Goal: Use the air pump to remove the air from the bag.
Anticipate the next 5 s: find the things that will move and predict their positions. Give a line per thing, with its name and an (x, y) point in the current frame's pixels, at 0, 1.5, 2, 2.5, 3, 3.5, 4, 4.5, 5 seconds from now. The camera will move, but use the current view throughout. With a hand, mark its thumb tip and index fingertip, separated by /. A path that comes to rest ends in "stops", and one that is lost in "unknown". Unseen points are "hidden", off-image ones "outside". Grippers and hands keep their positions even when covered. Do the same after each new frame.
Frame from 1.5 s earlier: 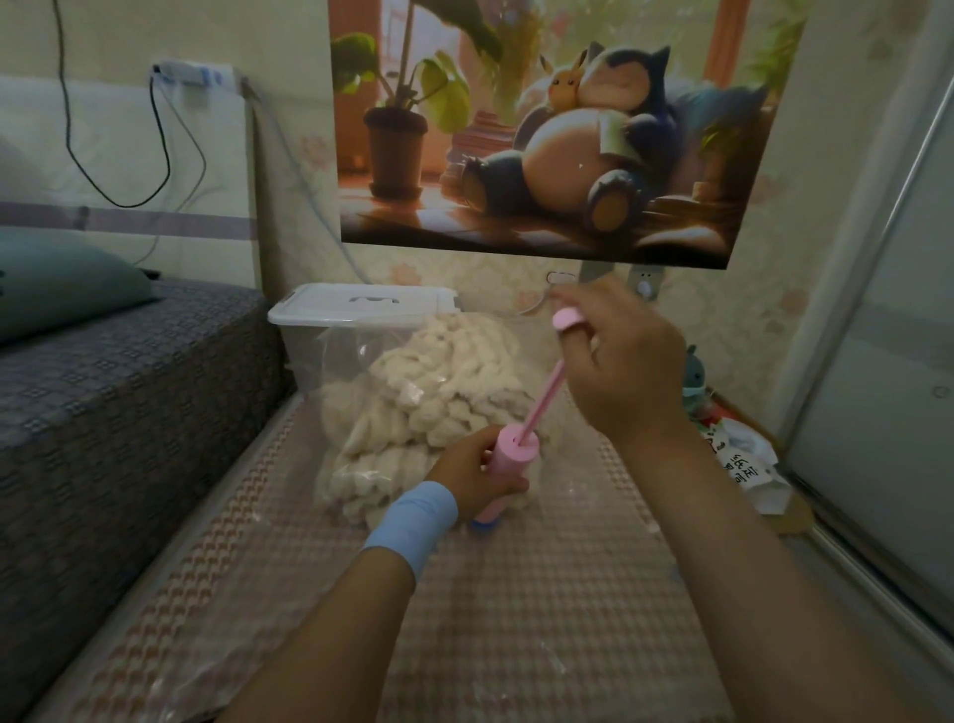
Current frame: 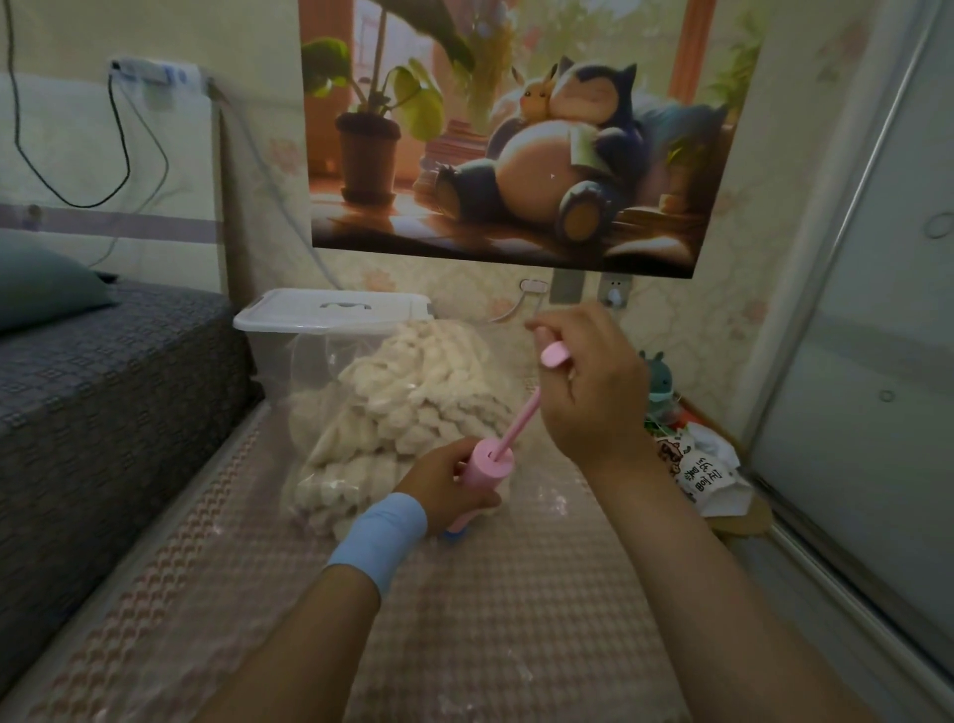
right hand: (553, 327)/(538, 322) (554, 334)/(536, 311) (565, 323)/(549, 287) (565, 342)/(548, 321) (565, 340)/(550, 309) (566, 338)/(552, 319) (566, 339)/(548, 305) (569, 334)/(555, 316) (583, 339)/(560, 308)

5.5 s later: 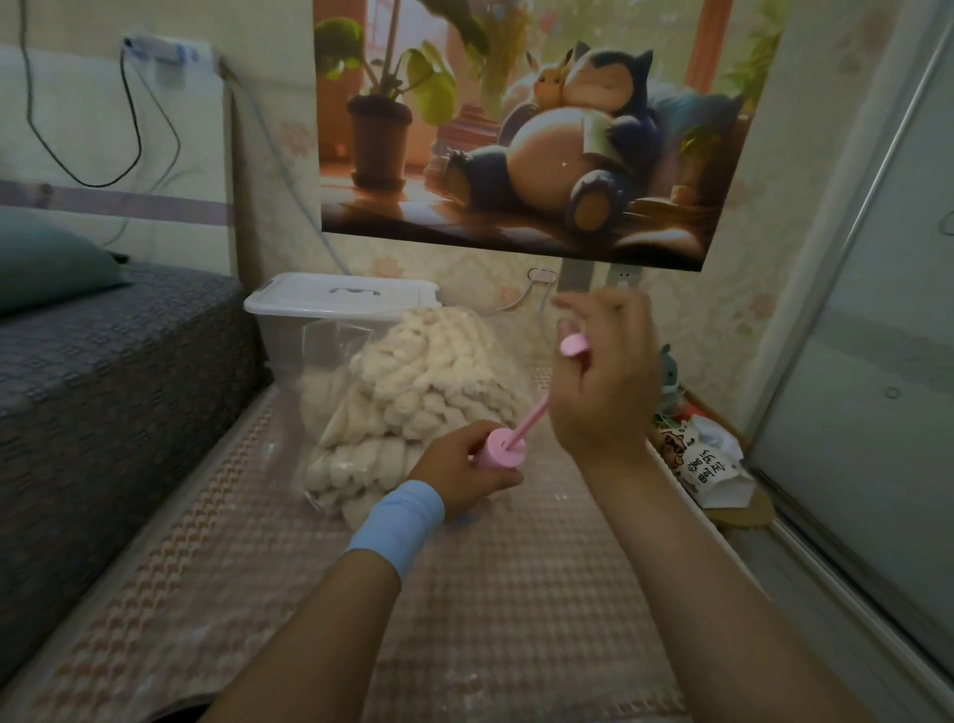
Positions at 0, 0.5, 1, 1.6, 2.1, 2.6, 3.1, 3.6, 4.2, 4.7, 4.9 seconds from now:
pink hand air pump: (502, 449) (470, 466) (405, 458) (422, 435) (434, 438) (440, 439) (439, 441) (440, 443) (450, 444) (450, 444) (444, 433)
left hand: (521, 478)/(513, 439) (450, 407)/(468, 371) (412, 402)/(387, 437) (428, 370)/(426, 348) (430, 390)/(442, 386) (441, 393)/(449, 383) (438, 396)/(444, 379) (437, 396)/(442, 379) (445, 396)/(453, 385) (452, 396)/(461, 381) (427, 278)/(435, 256)
right hand: (577, 324)/(566, 301) (471, 424)/(508, 348) (393, 437)/(392, 446) (407, 462)/(419, 422) (413, 457)/(424, 426) (418, 453)/(427, 426) (416, 455)/(425, 428) (417, 459)/(427, 429) (420, 456)/(433, 427) (425, 455)/(436, 415) (427, 458)/(436, 418)

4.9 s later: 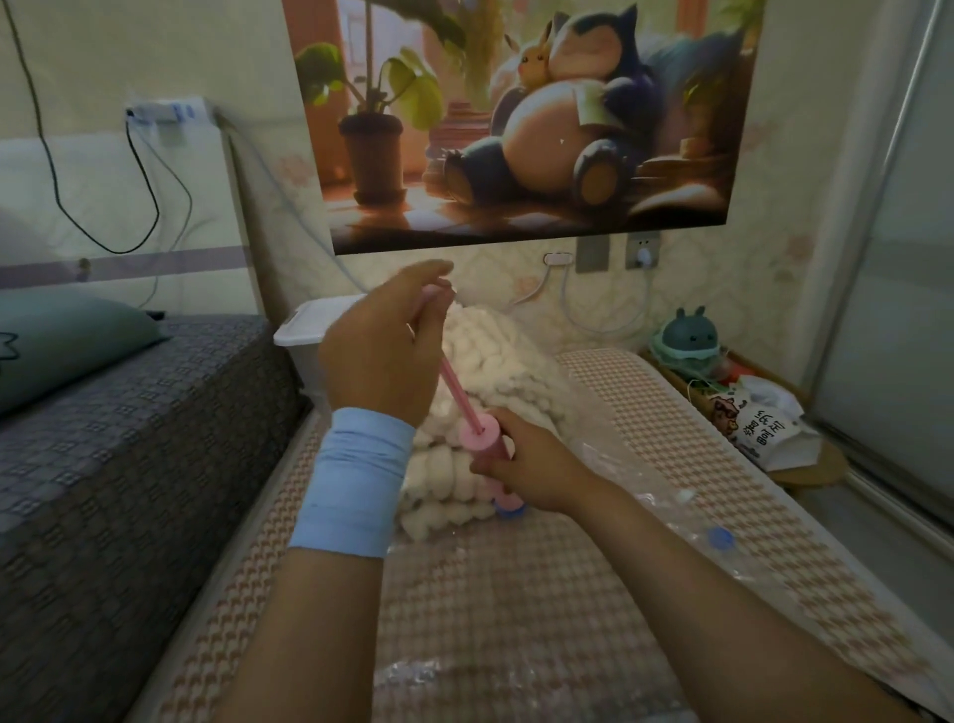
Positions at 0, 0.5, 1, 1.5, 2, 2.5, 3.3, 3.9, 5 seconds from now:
left hand: (437, 287)/(441, 263) (448, 295)/(455, 278) (436, 289)/(440, 269) (443, 294)/(443, 279) (441, 292)/(443, 274) (450, 295)/(451, 277) (489, 411)/(495, 393) (475, 362)/(480, 357) (444, 337)/(468, 308)

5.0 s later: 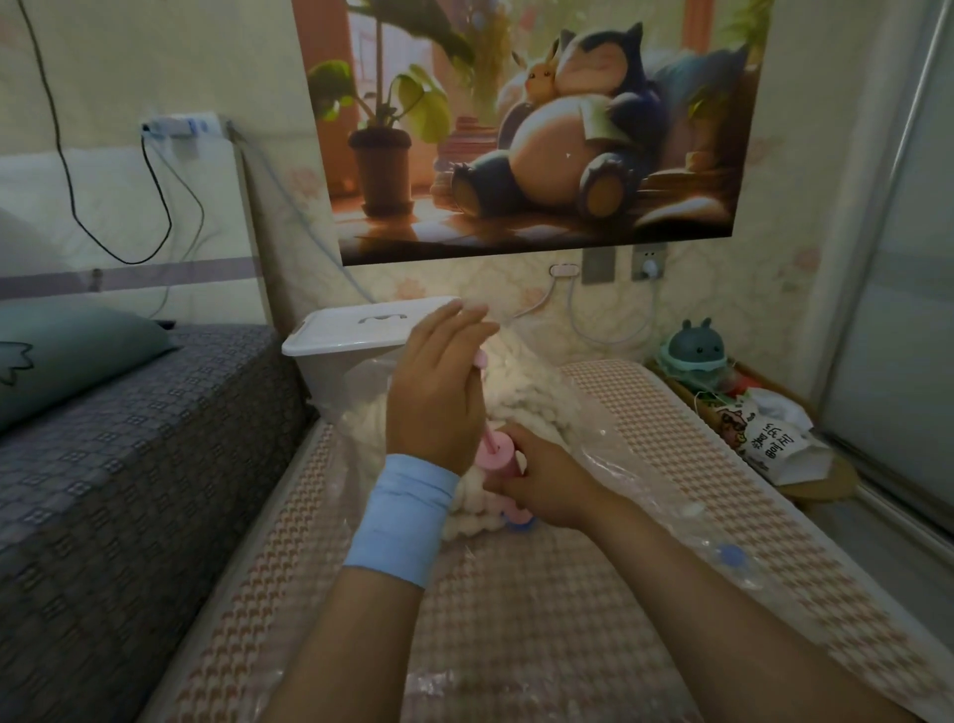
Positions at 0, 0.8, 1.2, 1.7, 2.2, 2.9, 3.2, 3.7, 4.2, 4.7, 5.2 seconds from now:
pink hand air pump: (496, 453) (515, 463) (531, 469) (539, 470) (545, 475) (555, 459) (550, 457) stops
left hand: (455, 351)/(478, 322) (512, 428)/(517, 383) (548, 465)/(542, 432) (557, 471)/(552, 438) (561, 476)/(554, 441) (565, 484)/(559, 445) (563, 477)/(554, 431) (564, 481)/(558, 441) (564, 486)/(558, 439) stops
right hand: (484, 480)/(486, 446) (497, 465)/(487, 425) (524, 426)/(527, 416) (550, 423)/(544, 431) (548, 431)/(546, 430) (598, 353)/(579, 323) (570, 381)/(549, 357) (568, 359)/(543, 323) (582, 325)/(565, 304) (604, 326)/(584, 287) (587, 334)/(565, 299)

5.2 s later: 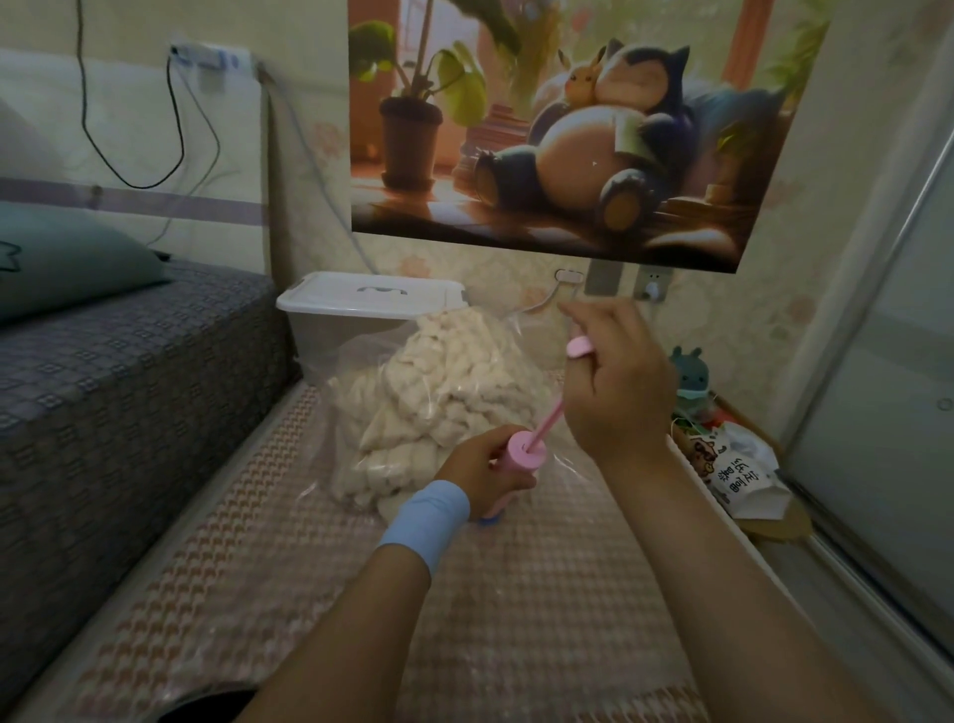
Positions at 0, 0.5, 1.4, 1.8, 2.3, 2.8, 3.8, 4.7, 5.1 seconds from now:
right hand: (589, 334)/(573, 297) (586, 348)/(568, 317) (587, 327)/(575, 292) (575, 347)/(558, 315) (585, 324)/(571, 292) (583, 324)/(567, 295) (598, 339)/(581, 305) (579, 334)/(566, 310) (552, 361)/(540, 344)

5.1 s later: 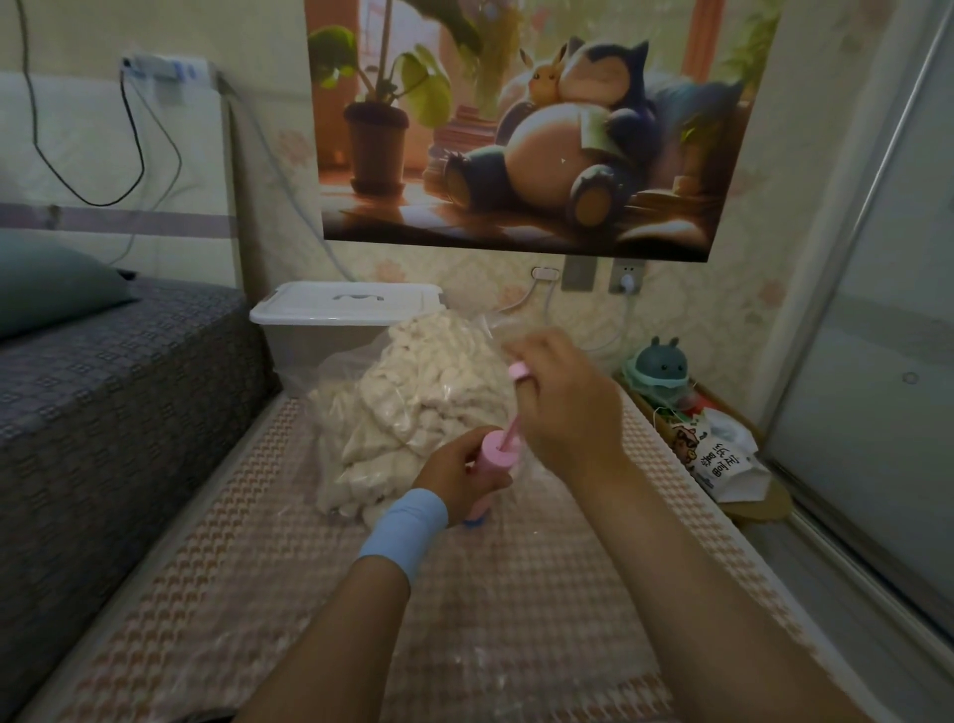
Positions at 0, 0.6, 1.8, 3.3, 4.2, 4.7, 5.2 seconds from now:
pink hand air pump: (498, 452) (500, 454) (486, 462) (478, 479) (451, 446) stops
left hand: (509, 478)/(511, 437) (512, 484)/(511, 439) (506, 473)/(511, 445) (489, 454)/(494, 420) (444, 350)/(445, 337) (434, 357)/(450, 349) (452, 378)/(460, 368)
right hand: (524, 360)/(512, 345) (553, 336)/(537, 303) (496, 431)/(485, 419) (485, 443)/(463, 410) (437, 462)/(438, 426) stops

